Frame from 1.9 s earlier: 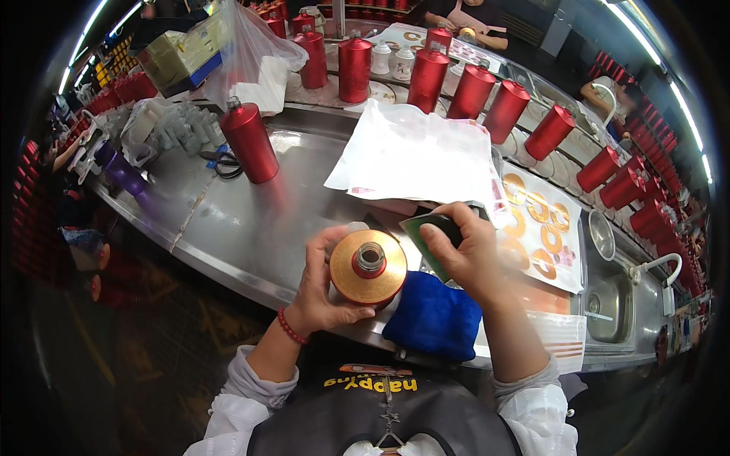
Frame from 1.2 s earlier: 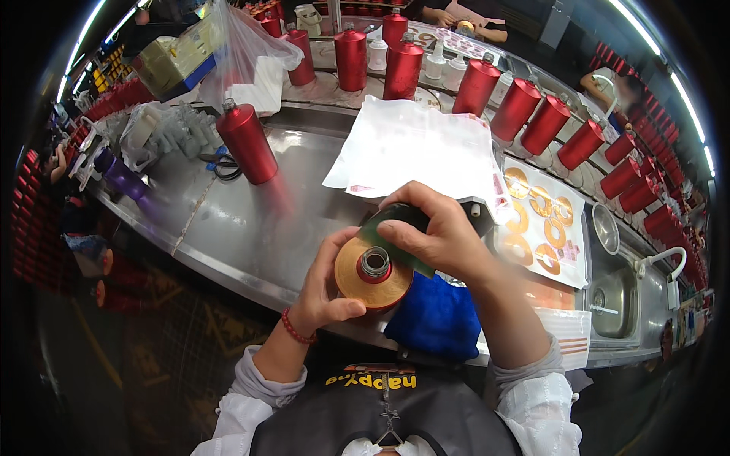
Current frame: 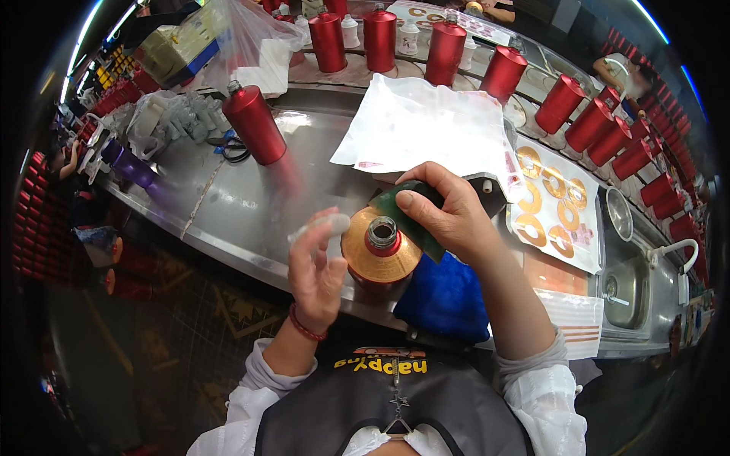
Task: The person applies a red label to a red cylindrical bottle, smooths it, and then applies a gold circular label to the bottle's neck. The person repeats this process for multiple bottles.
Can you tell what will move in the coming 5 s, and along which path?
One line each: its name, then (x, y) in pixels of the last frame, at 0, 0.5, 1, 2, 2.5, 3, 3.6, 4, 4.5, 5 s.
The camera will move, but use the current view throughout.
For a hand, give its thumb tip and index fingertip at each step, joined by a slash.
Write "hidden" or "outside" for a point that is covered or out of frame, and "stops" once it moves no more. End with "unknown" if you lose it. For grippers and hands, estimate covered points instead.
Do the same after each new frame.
red cylindrical bottle with gold shoulder: (381, 251) (389, 246) (395, 254) (481, 255) (463, 239) stops
dark green scraper: (408, 212) (419, 213) (437, 202) hidden hidden hidden hidden hidden hidden hidden
large white paper sheet: (431, 131) (431, 131) (431, 131) (431, 131) (431, 131) (412, 113) (453, 128) (451, 119) (425, 78) (422, 71)
left hand: (347, 264)/(336, 221) (401, 292)/(415, 281) (390, 301)/(358, 209) (471, 280)/(469, 235) (355, 173)/(355, 169) (365, 169)/(367, 171) (378, 146)/(387, 125) (433, 145)/(432, 146) (391, 68)/(391, 69) (389, 65)/(390, 64)
right hand: (396, 199)/(399, 188) (411, 197)/(412, 184) (433, 188)/(438, 176) (532, 252)/(527, 229) (442, 144)/(428, 137) (360, 162)/(363, 150) (503, 152)/(507, 151) (516, 145)/(520, 139) (487, 117)/(484, 108) (468, 151)/(455, 141)

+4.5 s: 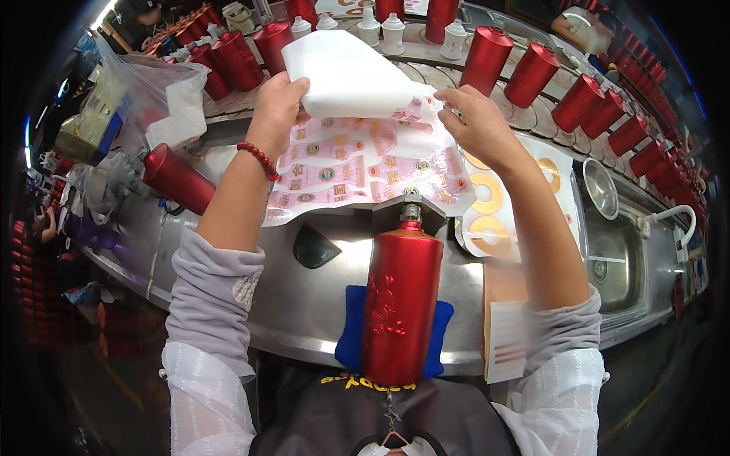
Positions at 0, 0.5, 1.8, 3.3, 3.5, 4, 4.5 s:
red cylindrical bottle with gold shoulder: (401, 302) (401, 302) (401, 302) (390, 286) (382, 290) (376, 295) (377, 295)
large white paper sheet: (351, 80) (351, 71) (617, 377) hidden hidden hidden hidden
left hand: (307, 77)/(312, 77) (303, 75)/(309, 72) (431, 371)/(432, 262) (383, 356)/(350, 290) (377, 354)/(345, 293) (366, 350)/(339, 299) (366, 351)/(342, 301)
right hand: (444, 115)/(440, 102) (429, 159)/(412, 149) (600, 391)/(596, 378) (578, 241)/(571, 225) (576, 235)/(570, 221) (567, 215)/(581, 218) (579, 215)/(584, 214)

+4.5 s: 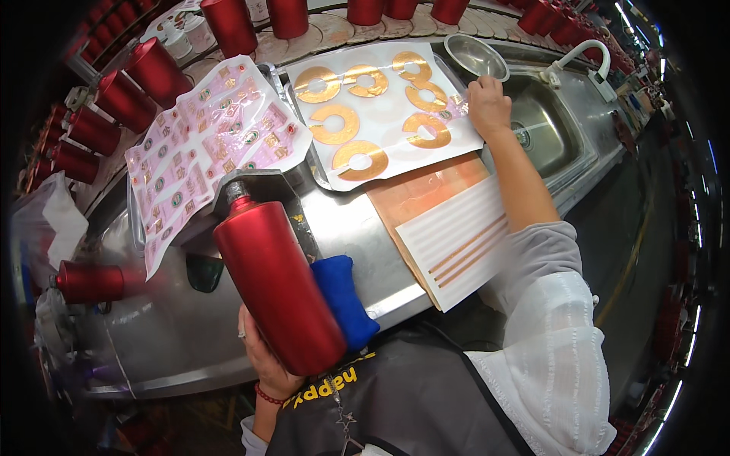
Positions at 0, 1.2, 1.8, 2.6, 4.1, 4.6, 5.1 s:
dark green scraper: hidden outside (325, 263) (298, 207) hidden hidden (272, 258)
pink label decal with gold lettering: (454, 107) hidden (271, 322) (278, 300) (264, 314) (271, 314) (272, 311)
left hand: (304, 343)/(248, 310) (336, 343)/(253, 294) (315, 343)/(244, 282) (249, 227)/(242, 207) (294, 330)/(253, 259) (308, 341)/(245, 258) (308, 333)/(223, 255)
right hand: (467, 94)/(473, 91) outside/(418, 430) (246, 227)/(258, 213) (267, 217)/(273, 194) (303, 316)/(277, 254) (314, 325)/(285, 255) (281, 273)/(263, 247)

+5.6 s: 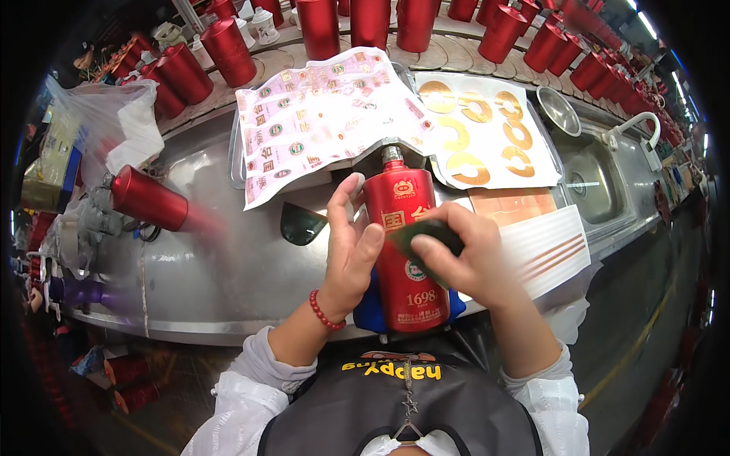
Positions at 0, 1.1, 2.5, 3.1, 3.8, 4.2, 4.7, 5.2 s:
dark green scraper: (424, 242) (455, 295) (439, 221) (439, 182) (518, 241) (533, 258) (545, 273) hidden
dark green scraper: (301, 225) (264, 213) (366, 233) (356, 223) (318, 255) (308, 260) stops
thin gold strip decal: (554, 264) (554, 264) (554, 264) (554, 264) (554, 264) (554, 264) (558, 264) (474, 325)
left hand: (377, 224)/(357, 177) (237, 204)/(259, 207) (364, 226)/(361, 203) (352, 215)/(351, 199) (310, 249)/(306, 233) (323, 283)/(296, 249) (349, 312)/(332, 275) (410, 344)/(382, 286)
right hand: (417, 244)/(424, 227) (455, 281)/(451, 274) (434, 211)/(433, 188) (433, 173)/(435, 153) (516, 240)/(513, 220) (539, 292)/(534, 283) (532, 284)/(533, 278) (495, 316)/(501, 313)

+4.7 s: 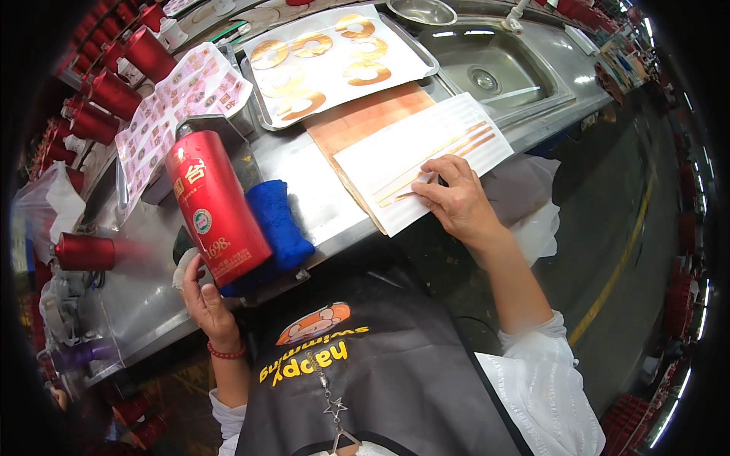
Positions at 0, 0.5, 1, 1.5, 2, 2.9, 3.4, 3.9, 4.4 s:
thin gold strip decal: (447, 163) (271, 273) (220, 283) stops
left hand: (209, 285)/(200, 257) (245, 302)/(198, 251) (238, 283)/(235, 281) (231, 281)/(236, 286) (236, 277)/(239, 280) stops
right hand: (429, 197)/(424, 190) (334, 248)/(328, 244) (267, 264)/(275, 251) (269, 263)/(282, 249) (267, 265)/(282, 252) (262, 268)/(285, 252) (263, 267)/(286, 252) (261, 267)/(286, 252) (260, 265)/(292, 250)

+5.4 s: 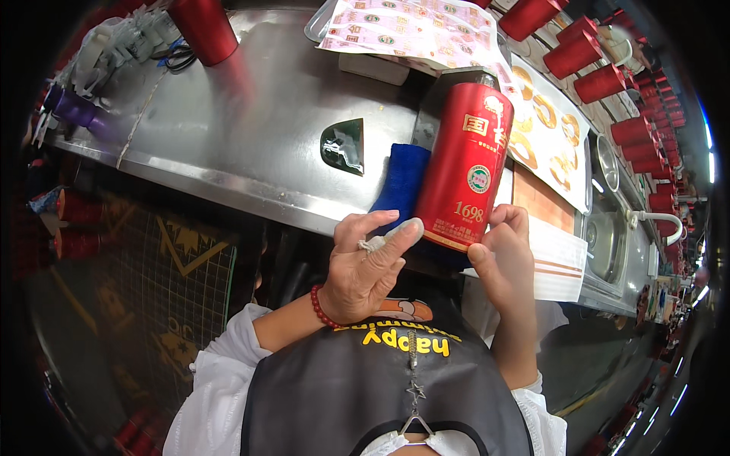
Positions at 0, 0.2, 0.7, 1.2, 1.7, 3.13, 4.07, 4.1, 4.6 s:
pink label decal with gold lettering: (480, 169) (480, 169) (479, 169) (471, 167) (463, 164) (444, 139) hidden hidden hidden
thin gold strip decal: (446, 242) (440, 240) (470, 250) (455, 247) (463, 248) (453, 244) stops
left hand: (398, 258)/(414, 225) (389, 250)/(408, 225) (433, 267)/(464, 270) (411, 257)/(433, 266) (417, 247)/(436, 260) (409, 250)/(427, 261) (411, 253)/(428, 261) (415, 253)/(432, 261) (413, 252)/(436, 262)
right hand: (464, 250)/(483, 255) (463, 249)/(481, 252) (476, 245)/(472, 251) (477, 254)/(485, 258) (480, 252)/(487, 257) (482, 252)/(487, 256) (477, 248)/(482, 253) stops

